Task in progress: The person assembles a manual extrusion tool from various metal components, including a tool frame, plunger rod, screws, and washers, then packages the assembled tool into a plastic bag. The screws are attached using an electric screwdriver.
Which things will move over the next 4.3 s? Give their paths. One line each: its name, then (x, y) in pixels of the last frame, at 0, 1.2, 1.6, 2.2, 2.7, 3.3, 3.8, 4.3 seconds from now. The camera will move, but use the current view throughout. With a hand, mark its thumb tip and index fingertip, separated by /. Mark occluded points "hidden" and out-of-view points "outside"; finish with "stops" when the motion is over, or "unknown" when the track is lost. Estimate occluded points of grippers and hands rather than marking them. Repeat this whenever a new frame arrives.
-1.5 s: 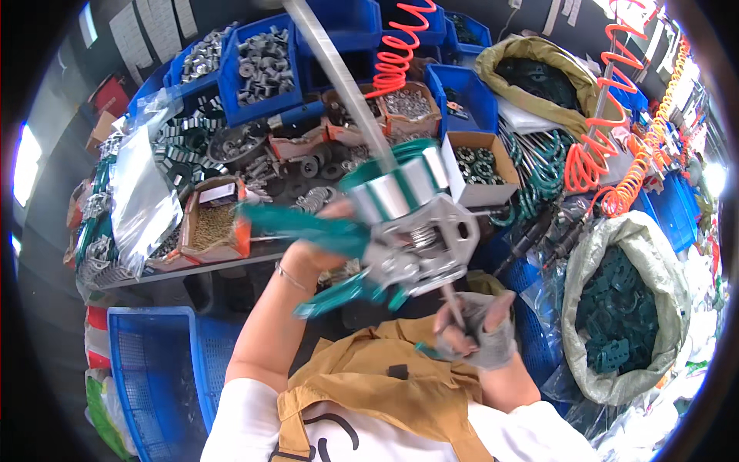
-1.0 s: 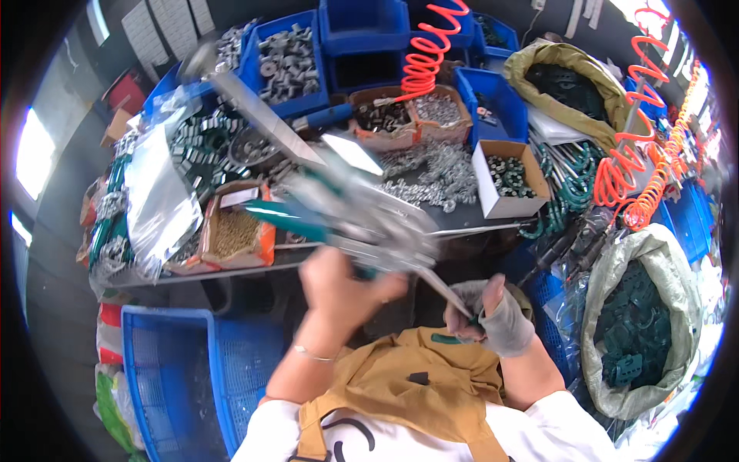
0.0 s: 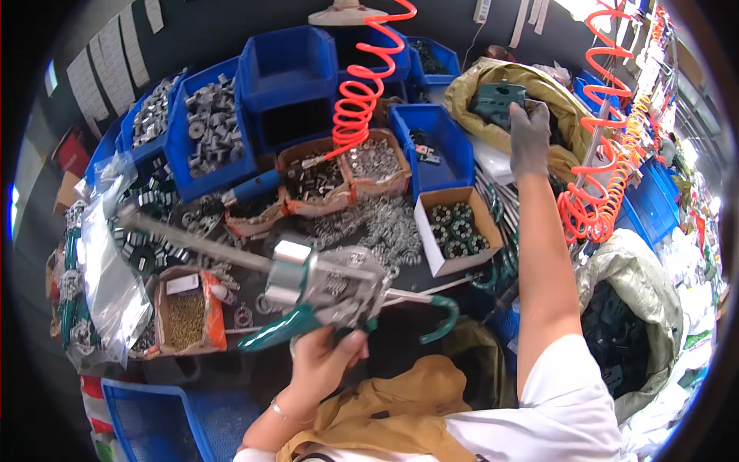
green and metal caulking gun frame with plunger rod: (335, 286) (480, 421) (441, 386) (380, 395) (310, 404) (272, 347) (269, 358) (269, 358)
green plastic housing cover: (499, 104) hidden (583, 370) (374, 439) (319, 412) (277, 358) (270, 366) (270, 366)
black power screwdriver: (552, 273) (552, 273) (552, 273) (552, 273) (549, 267) (547, 262) (590, 257) hidden
left hand: (360, 333)/(362, 326) (421, 427)/(432, 373) (433, 387)/(429, 353) (399, 394)/(401, 365) (353, 384)/(346, 357) (304, 318)/(317, 324) (200, 331)/(197, 320) (159, 273)/(167, 276)
right hand: (515, 105)/(517, 103) (630, 331)/(630, 316) (598, 332)/(588, 333) (405, 361)/(406, 355) (492, 310)/(487, 296) (552, 261)/(571, 247) (588, 262)/(595, 246) unknown

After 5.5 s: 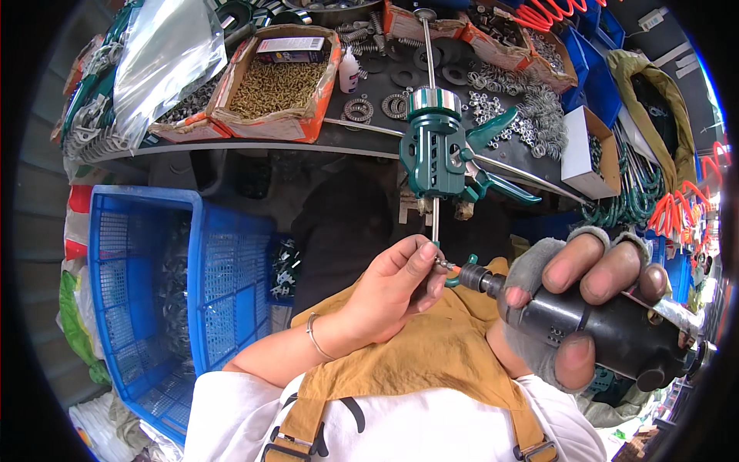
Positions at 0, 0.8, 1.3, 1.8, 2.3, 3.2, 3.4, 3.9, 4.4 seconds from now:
black power screwdriver: (600, 331) (534, 88) (508, 84) (604, 201) (639, 280) (555, 58) (539, 69) (545, 65) (609, 149)
orange-banded screwdriver bit: (454, 269) (400, 104) (385, 115) (416, 166) (472, 227) hidden hidden hidden (490, 131)
left hand: (425, 244)/(439, 261) (419, 179)/(412, 175) (422, 178)/(415, 179) (405, 183)/(422, 204) (430, 207)/(457, 221) (241, 87)/(233, 83) (243, 81)/(237, 75) (289, 76)/(287, 71) (398, 173)/(411, 202)
right hand: (556, 378)/(654, 268) (493, 89)/(548, 16) (459, 81)/(505, 27) (612, 273)/(635, 124) (636, 339)/(685, 191) (506, 63)/(532, 20) (490, 75)/(519, 30) (490, 67)/(520, 32) (609, 119)/(608, 62)

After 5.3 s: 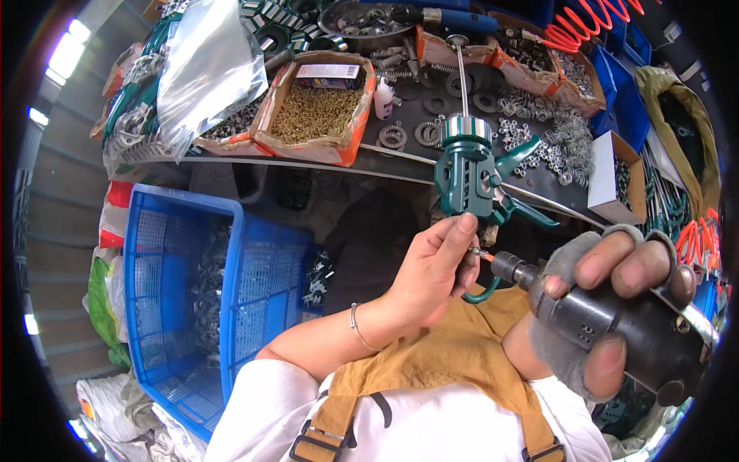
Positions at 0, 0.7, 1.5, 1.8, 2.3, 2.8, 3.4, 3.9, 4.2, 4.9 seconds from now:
black power screwdriver: (618, 326) (601, 245) (615, 268) (605, 299) (586, 320) (592, 308) (565, 243) (591, 287) (595, 296) (555, 234)
orange-banded screwdriver bit: (487, 256) (484, 217) (499, 230) (495, 251) (465, 267) (466, 262) (452, 214) (471, 235) (473, 242) (450, 209)
left hand: (460, 218)/(473, 243) (283, 131)/(285, 115) (299, 88)/(292, 82) (385, 151)/(386, 149) (450, 243)/(461, 261) (411, 194)/(437, 194) (471, 167)/(452, 186) (463, 241)/(464, 224) (471, 245)/(473, 216) (474, 171)/(467, 192)
right hand: (587, 382)/(681, 264) (571, 233)/(626, 160) (619, 267)/(659, 194) (617, 325)/(664, 235) (585, 370)/(644, 258) (588, 352)/(635, 249) (556, 268)/(597, 179) (598, 334)/(630, 231) (596, 339)/(644, 233) (540, 248)/(592, 159)

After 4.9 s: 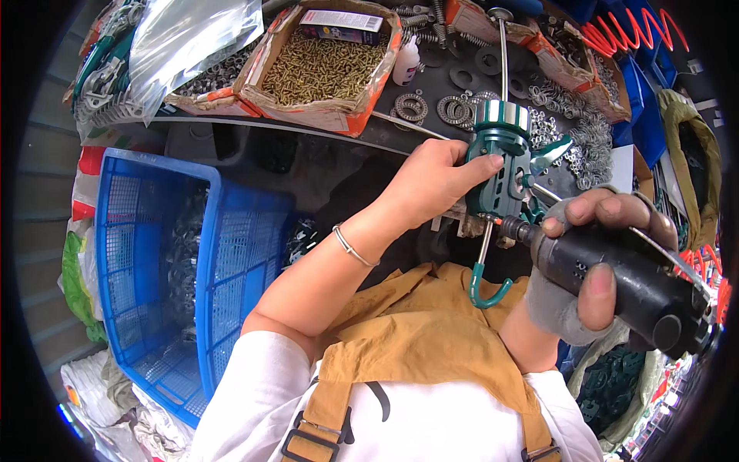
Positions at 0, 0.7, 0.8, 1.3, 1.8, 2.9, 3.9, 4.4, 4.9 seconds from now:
green and metal caulking gun frame with plunger rod: (500, 171) (500, 169) (506, 174) (506, 174) (506, 174) (506, 174) (457, 145) (438, 138) (237, 163)
green plastic housing cover: (499, 181) (498, 180) (506, 186) (506, 186) (506, 186) (506, 186) (454, 158) (435, 178) hidden
black power screwdriver: (612, 277) (640, 295) (653, 316) (646, 374) (655, 373) (653, 384) (633, 280) (643, 318) (643, 318)
orange-banded screwdriver bit: (498, 222) (512, 232) (532, 253) (543, 284) (551, 309) hidden hidden hidden hidden
left hand: (497, 162)/(482, 182) (487, 163)/(462, 171) (496, 197)/(486, 173) (549, 343)/(585, 305) (541, 294)/(559, 285) (560, 375)/(575, 336) (490, 136)/(457, 81) (432, 135)/(412, 31) unknown
right hand: (596, 291)/(660, 206) (645, 268)/(669, 188) (658, 304)/(688, 228) (651, 369)/(683, 311) (657, 369)/(684, 324) (649, 375)/(678, 323) (627, 280)/(640, 285) (583, 306)/(581, 299) (474, 255)/(477, 251)

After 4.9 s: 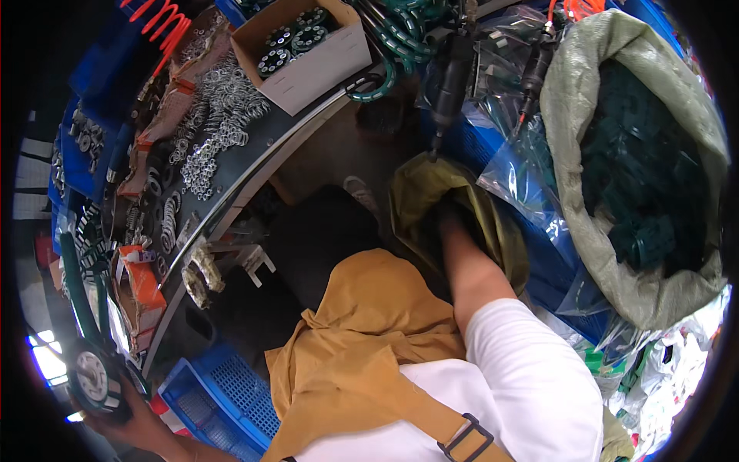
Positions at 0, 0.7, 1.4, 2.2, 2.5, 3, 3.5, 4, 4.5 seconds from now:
green and metal caulking gun frame with plunger rod: (98, 381) (196, 353) (212, 346) (182, 358) (113, 290) (101, 245) (176, 196) (235, 202) (64, 222)
green plastic housing cover: hidden hidden hidden (184, 356) (95, 306) (83, 269) (126, 237) (172, 252) (59, 219)
green cartridge holder barrel: hidden (434, 235) (412, 239) (229, 309) (221, 311) (235, 356) (274, 373) (216, 359) (205, 326)
left hand: (108, 375)/(72, 382) (200, 357)/(156, 327) (210, 365)/(190, 335) (189, 379)/(149, 314) (146, 343)/(145, 332) (107, 317)/(127, 254) (194, 308)/(111, 222) (268, 280)/(82, 265) (87, 256)/(98, 202)
right hand: (420, 204)/(424, 196) (433, 234)/(441, 218) (408, 263)/(413, 217) (203, 291)/(159, 306) (240, 355)/(197, 292) (196, 275)/(218, 282) (336, 340)/(270, 319) (228, 350)/(209, 274) (243, 335)/(211, 246)

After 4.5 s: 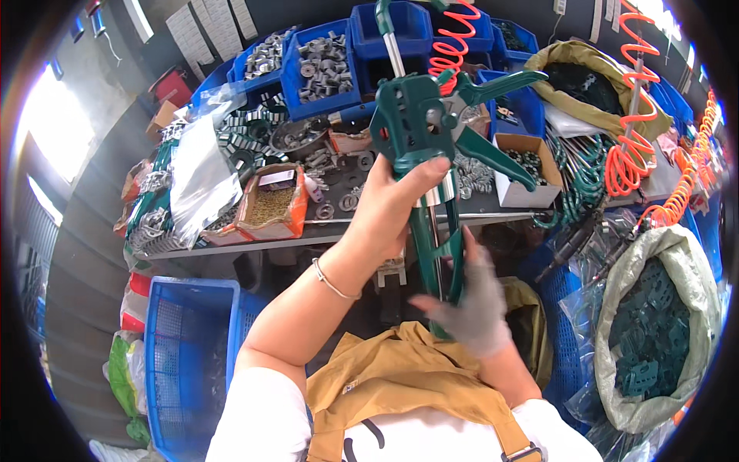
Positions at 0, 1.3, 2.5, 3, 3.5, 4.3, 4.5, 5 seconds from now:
green and metal caulking gun frame with plunger rod: (413, 125) (377, 257) (309, 331) (296, 340) stops
green plastic housing cover: (412, 119) (400, 259) (326, 336) (325, 338) (325, 338) hidden hidden hidden
green cartridge holder barrel: (439, 263) (321, 333) hidden hidden hidden hidden hidden hidden
clear plastic bag: (202, 179) (202, 179) (190, 178) (194, 176) (203, 166) (281, 172) (270, 185) (214, 242)
left hand: (439, 164)/(429, 144) (382, 299)/(374, 227) (206, 202)/(208, 191) (207, 161)/(197, 155) (208, 173)/(220, 138) (325, 294)/(335, 252) (327, 298)/(319, 254) (336, 334)/(349, 325)
right hand: (426, 290)/(477, 229) (437, 221)/(441, 199) (361, 332)/(338, 317) (229, 165)/(239, 161) (226, 177)/(231, 169) (244, 102)/(253, 92) (234, 100)/(240, 90) (200, 255)/(192, 240)

